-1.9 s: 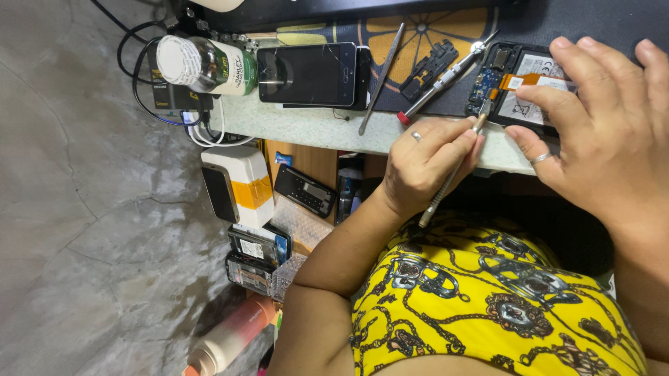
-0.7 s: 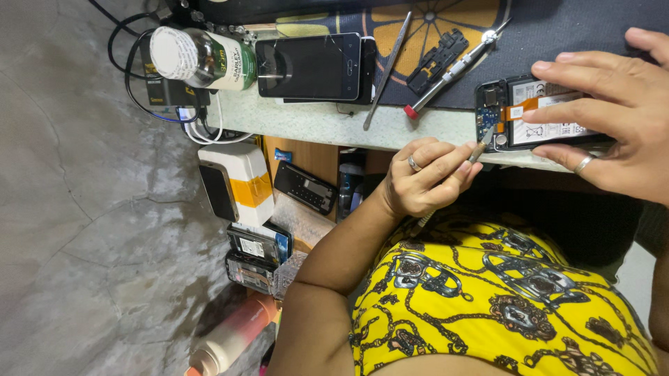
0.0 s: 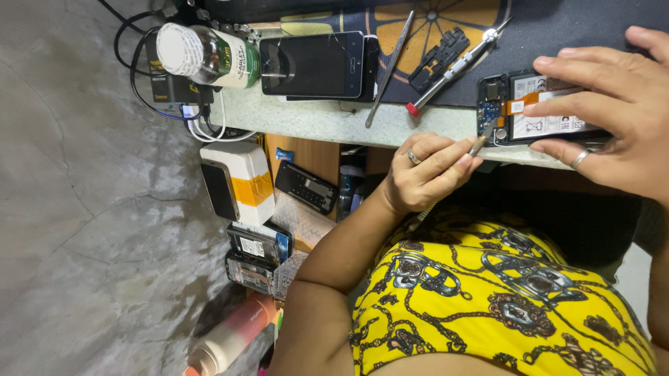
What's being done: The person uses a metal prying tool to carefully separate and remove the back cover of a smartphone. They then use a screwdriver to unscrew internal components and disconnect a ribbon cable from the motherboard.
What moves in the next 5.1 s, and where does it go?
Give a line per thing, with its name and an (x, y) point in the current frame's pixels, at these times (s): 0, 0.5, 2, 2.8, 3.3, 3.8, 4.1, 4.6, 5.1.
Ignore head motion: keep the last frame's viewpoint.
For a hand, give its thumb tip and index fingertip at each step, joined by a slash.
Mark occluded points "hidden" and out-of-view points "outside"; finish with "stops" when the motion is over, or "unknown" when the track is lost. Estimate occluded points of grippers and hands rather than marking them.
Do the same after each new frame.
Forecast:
opened smartphone with exposed battery: (554, 106) (551, 107) (547, 103) (543, 82) (544, 84) (554, 86) (550, 82) (555, 84) (564, 82)
metal prying knife: (454, 175) (448, 180) (436, 171) (424, 141) (430, 124) (423, 109) (425, 109) (432, 113) (475, 135)
silver screwdriver with red cap: (455, 70) (455, 70) (455, 70) (455, 70) (452, 68) (437, 57) (439, 58) (444, 57) (444, 62)
left hand: (477, 156)/(465, 157) (478, 155)/(467, 156) (450, 148)/(451, 142) (442, 120)/(441, 109) (429, 103)/(438, 94) (416, 84)/(427, 75) (422, 82)/(430, 79) (430, 88)/(437, 83) (505, 132)/(515, 111)
right hand: (542, 150)/(539, 107) (522, 151)/(497, 118) (517, 148)/(513, 115) (513, 131)/(521, 101) (508, 132)/(524, 104) (509, 127)/(524, 100) (506, 125)/(526, 83) (567, 145)/(611, 88) (570, 136)/(599, 88)

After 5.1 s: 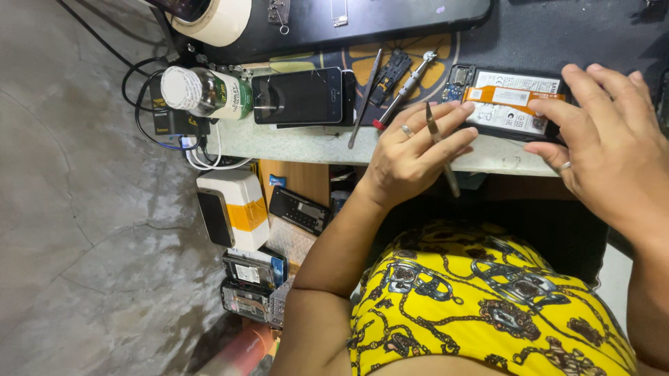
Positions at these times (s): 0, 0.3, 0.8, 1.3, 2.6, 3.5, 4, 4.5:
opened smartphone with exposed battery: (514, 101) (511, 95) (541, 44) (551, 50) (530, 58) (557, 64) stops
metal prying knife: (442, 149) (444, 129) (427, 74) (444, 54) (388, 136) (375, 121) (378, 106) (397, 108)
left hand: (467, 146)/(472, 127) (458, 120)/(470, 111) (449, 56)/(451, 44) (466, 35)/(456, 22) (417, 104)/(403, 88) (432, 98)/(417, 93) (426, 89)/(411, 78) (445, 94)/(412, 77)
right hand: (530, 148)/(547, 105) (537, 133)/(559, 102) (576, 48)/(596, 30) (572, 59)/(625, 7) (590, 63)/(602, 39) (577, 60)/(610, 53) (585, 64)/(615, 61) (576, 66)/(609, 62)

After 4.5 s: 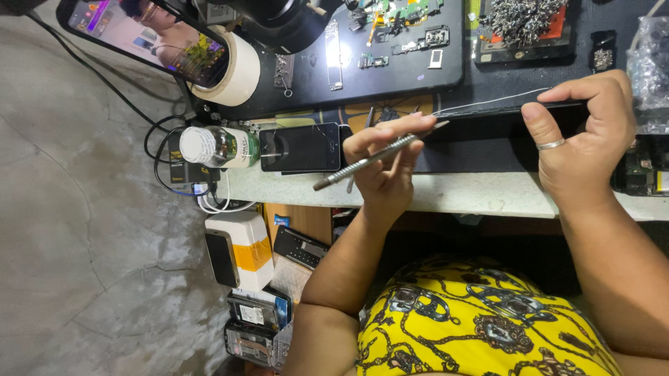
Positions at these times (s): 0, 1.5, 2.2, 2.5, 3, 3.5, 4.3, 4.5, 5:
metal prying knife: (378, 156) (396, 169) (394, 169) (398, 173) (396, 173) (400, 173) (440, 177) (444, 178) (435, 156)
left hand: (417, 144)/(389, 132) (432, 151)/(406, 150) (428, 150)/(404, 152) (433, 150)/(407, 154) (432, 152)/(406, 154) (436, 150)/(410, 153) (474, 149)/(449, 154) (478, 149)/(455, 156) (476, 140)/(457, 134)
right hand: (526, 117)/(553, 114) (516, 118)/(548, 119) (519, 125)/(546, 118) (515, 125)/(544, 118) stops

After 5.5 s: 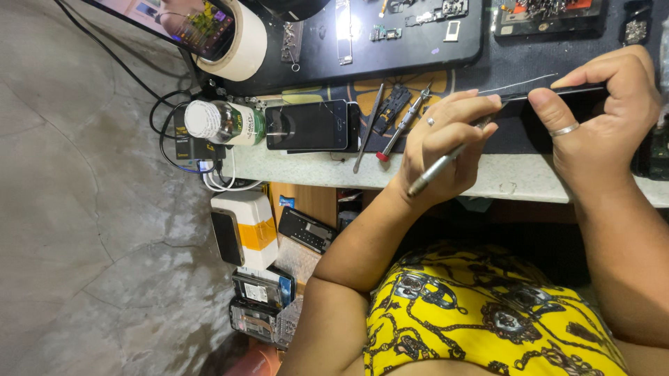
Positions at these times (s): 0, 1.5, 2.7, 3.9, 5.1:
opened smartphone with exposed battery: (522, 98) (521, 88) (520, 94) (520, 99) (490, 114)
metal prying knife: (455, 151) (413, 145) (419, 172) (408, 141) (412, 181)
left hand: (498, 126)/(473, 126) (456, 125)/(431, 122) (454, 135)/(427, 144) (446, 127)/(428, 117) (448, 146)/(422, 152)
right hand: (538, 108)/(572, 104) (542, 100)/(568, 94) (542, 98)/(570, 93) (550, 103)/(574, 100) (490, 130)/(492, 126)

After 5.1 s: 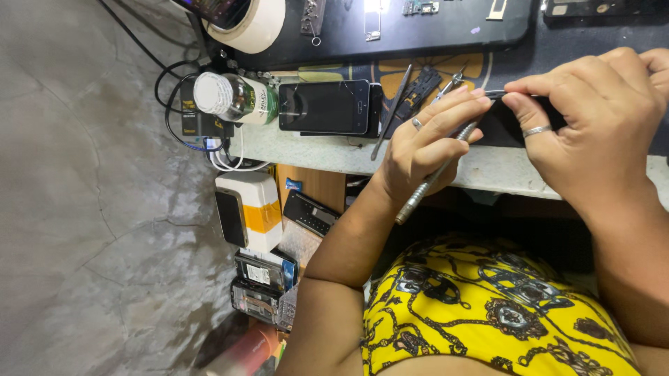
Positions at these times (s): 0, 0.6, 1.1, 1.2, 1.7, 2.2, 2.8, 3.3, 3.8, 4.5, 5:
opened smartphone with exposed battery: (533, 96) (531, 97) (532, 94) (534, 94) (540, 94) (540, 95) (540, 93) (541, 95) (546, 91) (552, 86) (562, 85)
metal prying knife: (441, 166) (443, 173) (435, 149) (434, 140) (432, 147) (452, 172) (452, 155) (452, 135) (443, 137) (446, 163) (463, 165)
left hand: (483, 129)/(457, 134) (479, 131)/(450, 146) (475, 121)/(456, 117) (474, 120)/(457, 115) (471, 122)/(459, 119) (489, 134)/(460, 145) (488, 125)/(473, 120) (484, 117)/(473, 111) (485, 117)/(466, 108) (491, 124)/(464, 129) (508, 126)/(480, 132)
right hand: (528, 115)/(531, 111) (530, 118)/(533, 116) (530, 119)/(531, 117) (531, 118)/(531, 116) (535, 115)/(535, 113) (535, 112)/(534, 111) (537, 111)/(534, 110) (535, 111)/(532, 109) (551, 124)/(544, 115) (548, 118)/(537, 106) (537, 110)/(536, 101)

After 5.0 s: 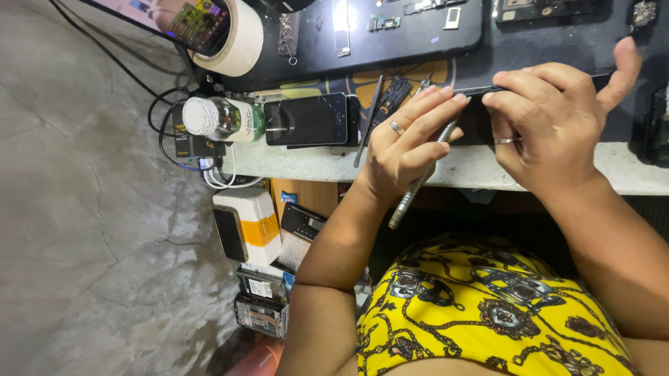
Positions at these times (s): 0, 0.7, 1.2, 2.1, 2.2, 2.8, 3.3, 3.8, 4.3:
opened smartphone with exposed battery: (512, 88) (512, 89) (511, 90) (503, 93) stops
metal prying knife: (426, 169) (426, 145) (421, 163) (396, 170) (395, 170) (394, 168) (390, 163) (378, 132) (389, 162)
left hand: (466, 130)/(438, 137) (462, 119)/(446, 118) (460, 126)/(436, 128) (430, 133)/(403, 143) (430, 133)/(403, 141) (427, 129)/(400, 139) (425, 126)/(403, 131) (421, 117)/(399, 110) (427, 132)/(399, 135)
right hand: (498, 112)/(495, 103) (501, 113)/(489, 105) (496, 111)/(489, 102) (503, 117)/(488, 107) (504, 118)/(483, 109) (493, 122)/(469, 106) (500, 120)/(474, 109) (503, 119)/(482, 106) (492, 114)/(478, 104)

